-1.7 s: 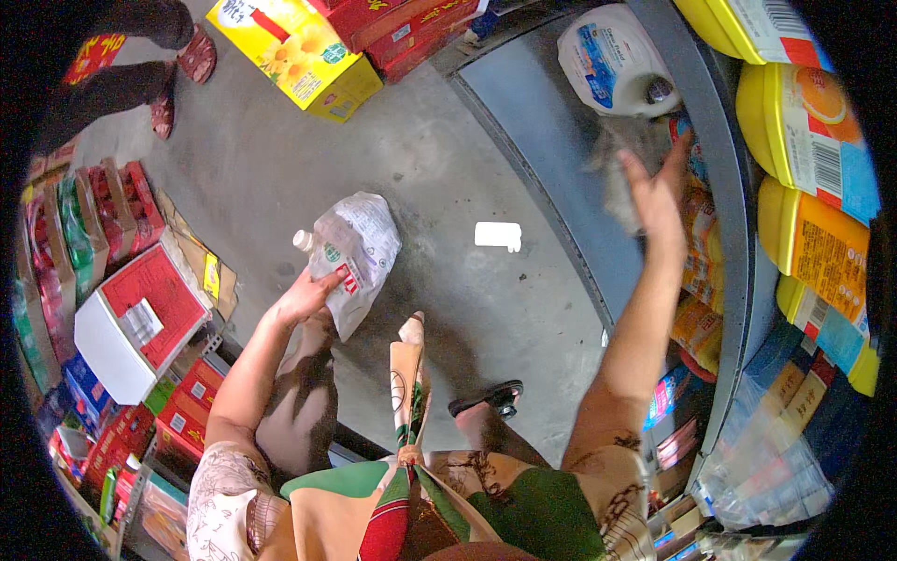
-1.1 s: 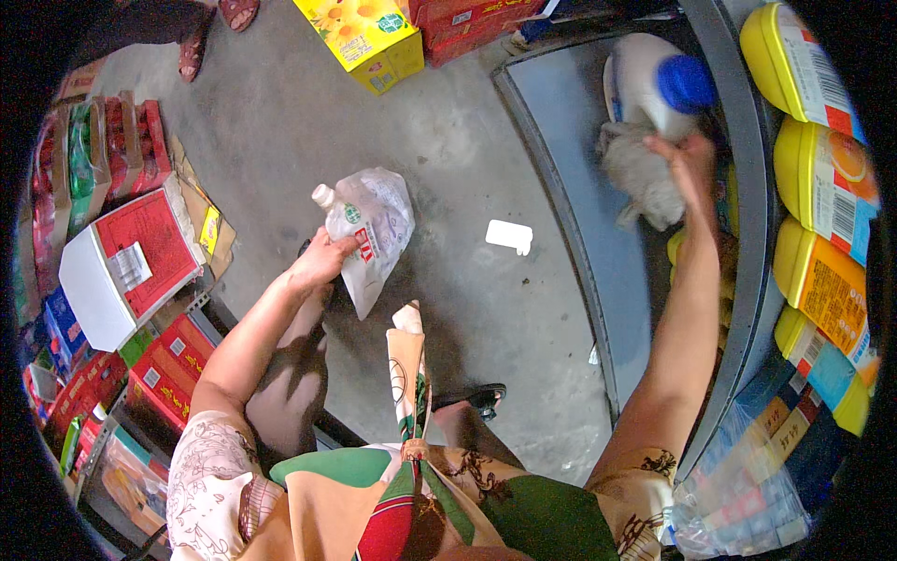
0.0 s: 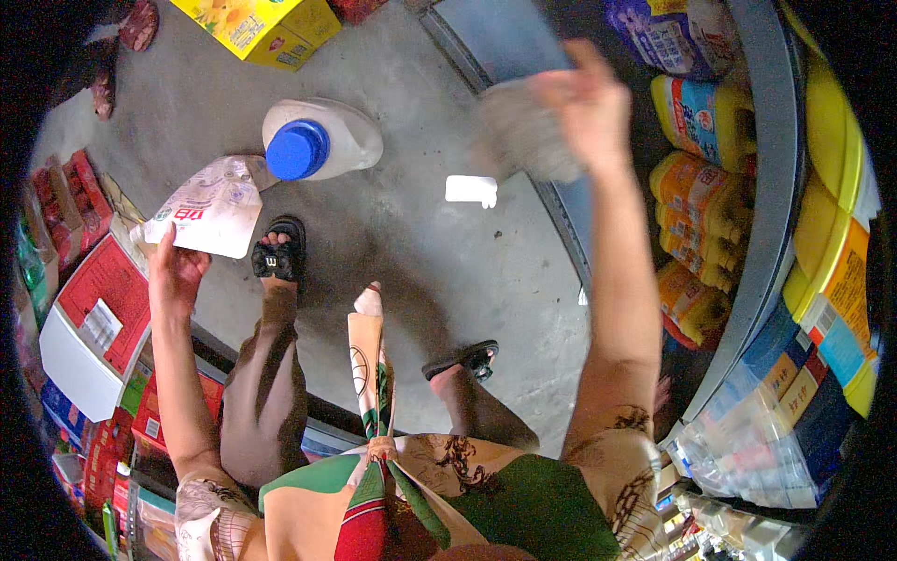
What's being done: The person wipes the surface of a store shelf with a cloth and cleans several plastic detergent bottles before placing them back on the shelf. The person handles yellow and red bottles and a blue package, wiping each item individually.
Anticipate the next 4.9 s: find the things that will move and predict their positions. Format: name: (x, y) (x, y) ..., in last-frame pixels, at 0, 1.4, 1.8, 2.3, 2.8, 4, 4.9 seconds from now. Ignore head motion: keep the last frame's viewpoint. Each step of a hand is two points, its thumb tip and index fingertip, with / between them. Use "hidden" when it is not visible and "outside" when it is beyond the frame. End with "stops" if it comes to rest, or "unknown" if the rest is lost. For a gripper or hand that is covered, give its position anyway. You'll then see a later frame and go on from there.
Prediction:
grey cleaning cloth: (527, 130) (429, 306) (319, 292) (513, 298) (531, 225) (524, 295) (467, 314)
yellow detergent jug with red cap: (704, 121) (704, 121) (704, 121) (704, 121) (639, 169) (476, 347) (449, 359)
white and purple spouted detergent refill pouch: (673, 35) (408, 230) (278, 217) (290, 221) stops
left hand: (177, 224)/(192, 220) (451, 405)/(444, 396) (449, 422)/(443, 419) (439, 409)/(435, 402) (426, 418)/(421, 405) (389, 381)/(393, 386) (441, 306)/(433, 295)
right hand: (542, 84)/(556, 56) (452, 269)/(455, 240) (327, 267)/(320, 228) (518, 267)/(535, 240) (546, 198)/(576, 172) (475, 315)/(467, 303) (492, 308)/(488, 290)

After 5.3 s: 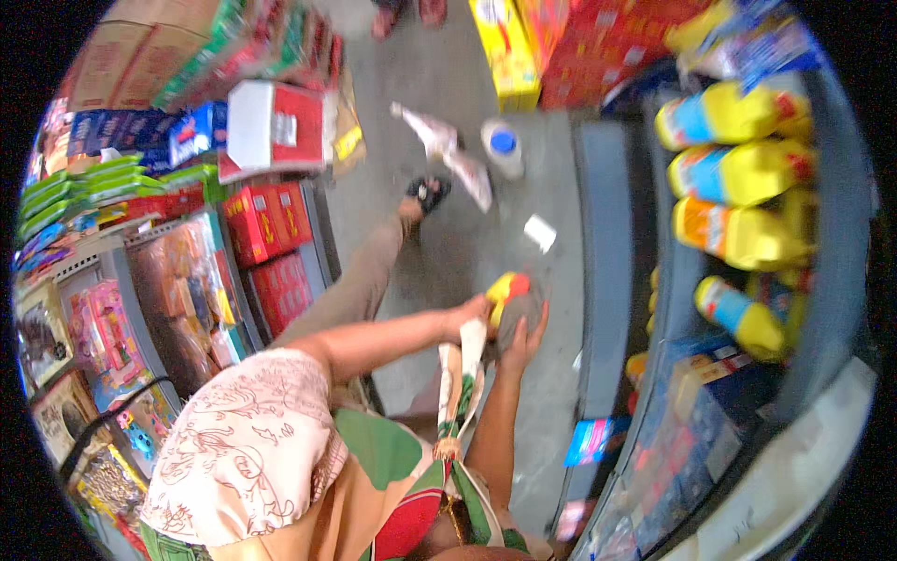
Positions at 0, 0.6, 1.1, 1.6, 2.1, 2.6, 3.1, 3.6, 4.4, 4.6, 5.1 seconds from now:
grey cleaning cloth: (519, 320) (545, 362) (697, 427) (566, 445) (527, 523) (540, 454) (564, 490) (607, 519) (556, 468) (565, 476) (544, 432)
yellow detergent jug with red cap: (505, 295) (475, 415) outside outside (567, 510) (533, 536) (522, 517) (509, 500) (529, 532) (497, 552) (479, 519)
left hand: (505, 335)/(506, 329) (504, 385)/(550, 343) (510, 451)/(546, 418) (485, 478)/(518, 443) (523, 428)/(560, 392) (515, 448)/(548, 401) (515, 433)/(542, 389) (512, 423)/(532, 384) (527, 444)/(564, 407) (534, 473)/(556, 426) (546, 459)/(569, 403)
right hand: (523, 317)/(544, 302) (549, 345)/(601, 318) (637, 450)/(668, 388) (603, 426)/(608, 405) (530, 525)/(599, 513) (571, 456)/(600, 455) (592, 484)/(594, 482) (620, 543)/(609, 538) (508, 487)/(534, 457) (541, 466)/(559, 444) (572, 441)/(599, 414)

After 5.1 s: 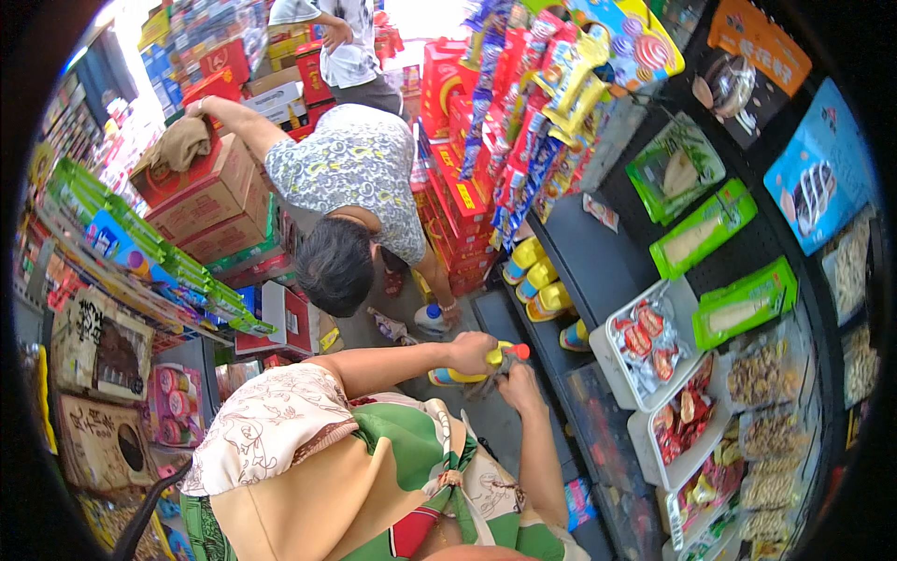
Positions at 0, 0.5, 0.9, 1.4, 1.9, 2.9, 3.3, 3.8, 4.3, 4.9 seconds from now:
grey cleaning cloth: (491, 379) (532, 381) (517, 364) (523, 376) (515, 412) (485, 385) (511, 372) (549, 352) (548, 388) (546, 427)
yellow detergent jug with red cap: (474, 365) (498, 365) (508, 394) (512, 401) (502, 380) (531, 394) (539, 409) (522, 388) (526, 376) (517, 374)
left hand: (492, 373)/(490, 356) (482, 370)/(491, 351) (490, 390)/(503, 378) (494, 394)/(511, 384) (498, 363)/(507, 353) (514, 379)/(569, 343) (532, 402)/(564, 367) (538, 369)/(539, 346) (550, 356)/(548, 338) (548, 348)/(546, 335)
right hand: (502, 375)/(506, 361) (546, 381)/(547, 375) (518, 372)/(512, 355) (511, 371)/(503, 362) (519, 388)/(505, 375) (544, 371)/(520, 352) (542, 371)/(525, 358) (550, 365)/(545, 355) (559, 391)/(549, 375) (574, 413)/(567, 406)

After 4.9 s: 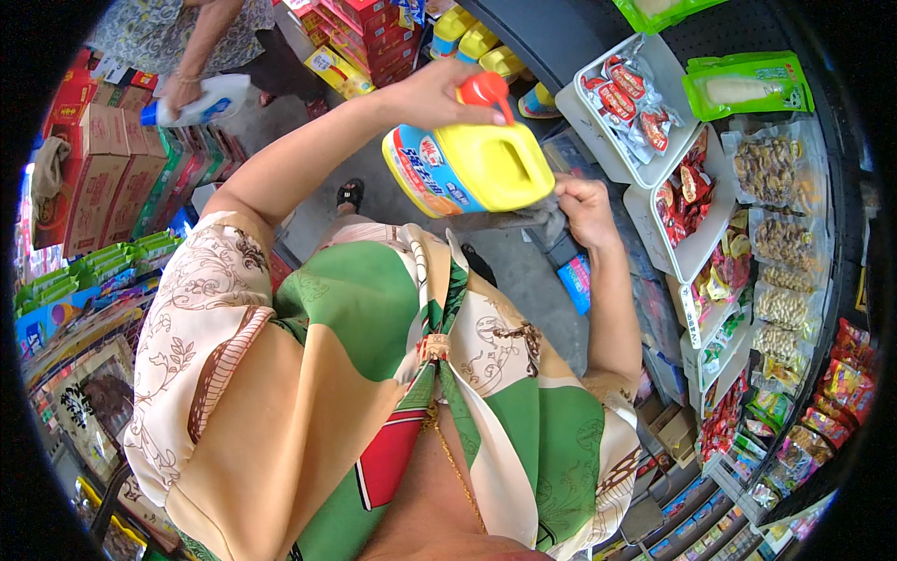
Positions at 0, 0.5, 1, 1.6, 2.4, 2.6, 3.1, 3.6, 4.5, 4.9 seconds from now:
grey cleaning cloth: (526, 220) (508, 108) (524, 105) (514, 118) (477, 129) (476, 130) (492, 104) (485, 153) (440, 158) (435, 164)
yellow detergent jug with red cap: (467, 165) (455, 151) (445, 133) (432, 135) (440, 128) (450, 126) (461, 85) (432, 73) (404, 104) (409, 101)
left hand: (497, 123)/(490, 107) (483, 109)/(482, 84) (477, 89)/(459, 73) (477, 101)/(457, 81) (454, 87)/(438, 74) (472, 96)/(455, 81) (451, 41)/(443, 38) (402, 23)/(406, 20) (380, 89)/(384, 89) (395, 101)/(392, 98)
right hand: (555, 197)/(544, 190) (534, 160)/(538, 123) (497, 154)/(511, 122) (478, 145)/(489, 112) (487, 150)/(485, 131) (477, 142)/(495, 123) (465, 129)/(473, 106) (491, 117)/(469, 111) (446, 144)/(447, 153) (393, 152)/(393, 152)

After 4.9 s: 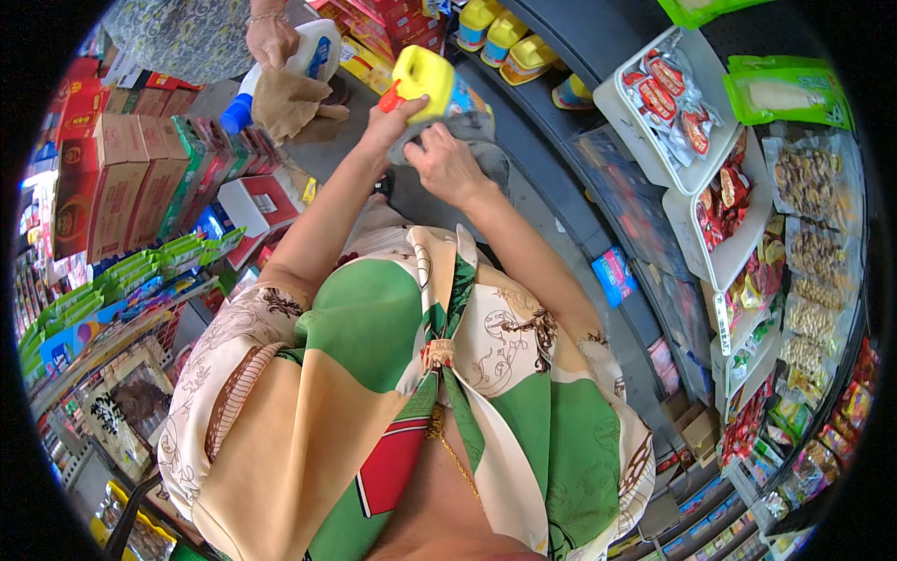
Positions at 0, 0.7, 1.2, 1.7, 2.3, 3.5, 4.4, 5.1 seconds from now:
grey cleaning cloth: (469, 165) (479, 170) (504, 156) (492, 141) (506, 137) (510, 118) (429, 71) (475, 86)
yellow detergent jug with red cap: (439, 95) (431, 126) (383, 155) (403, 158) (393, 134) (389, 142) stops
thin white cord: hidden hidden hidden hidden hidden hidden (426, 59) (467, 40)
left hand: (423, 97)/(420, 92) (415, 121)/(414, 116) (383, 159)/(377, 158) (404, 164)/(396, 161) (392, 147)/(381, 133) (386, 158)/(377, 142) stops
right hand: (423, 152)/(424, 153) (484, 149)/(490, 148) (523, 153)/(526, 151) (513, 132)/(509, 127) (502, 134)/(518, 122) (542, 110)/(551, 106) (419, 87)/(417, 85) (474, 103)/(486, 89)

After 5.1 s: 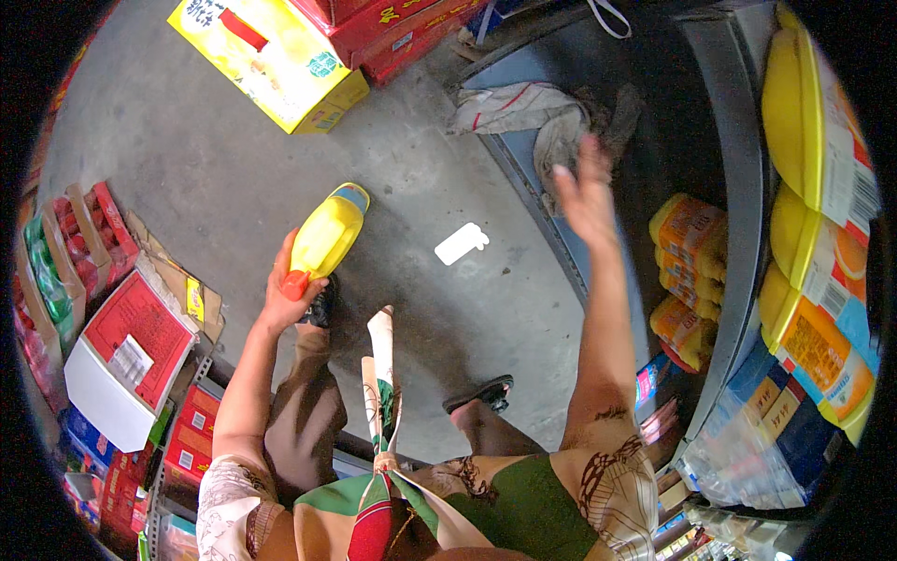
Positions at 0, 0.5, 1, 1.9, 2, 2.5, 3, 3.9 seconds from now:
grey cleaning cloth: (554, 123) (605, 98) (628, 202) (537, 110) (519, 128) (616, 290) (632, 155) (499, 143)
yellow detergent jug with red cap: (328, 234) (326, 237) (328, 239) (324, 234) (324, 234) (325, 232) (324, 234) (334, 217)
left hand: (323, 282)/(295, 232) (321, 282)/(293, 233) (323, 289)/(293, 240) (319, 284)/(295, 236) (315, 282)/(293, 233) (311, 280)/(288, 230) (314, 283)/(288, 235) (317, 251)/(302, 217)
right hand: (546, 171)/(578, 137) (594, 63)/(601, 44) (625, 122)/(636, 109) (500, 143)/(481, 118) (525, 201)/(508, 173) (600, 290)/(624, 288) (632, 139)/(651, 134) (534, 214)/(529, 195)

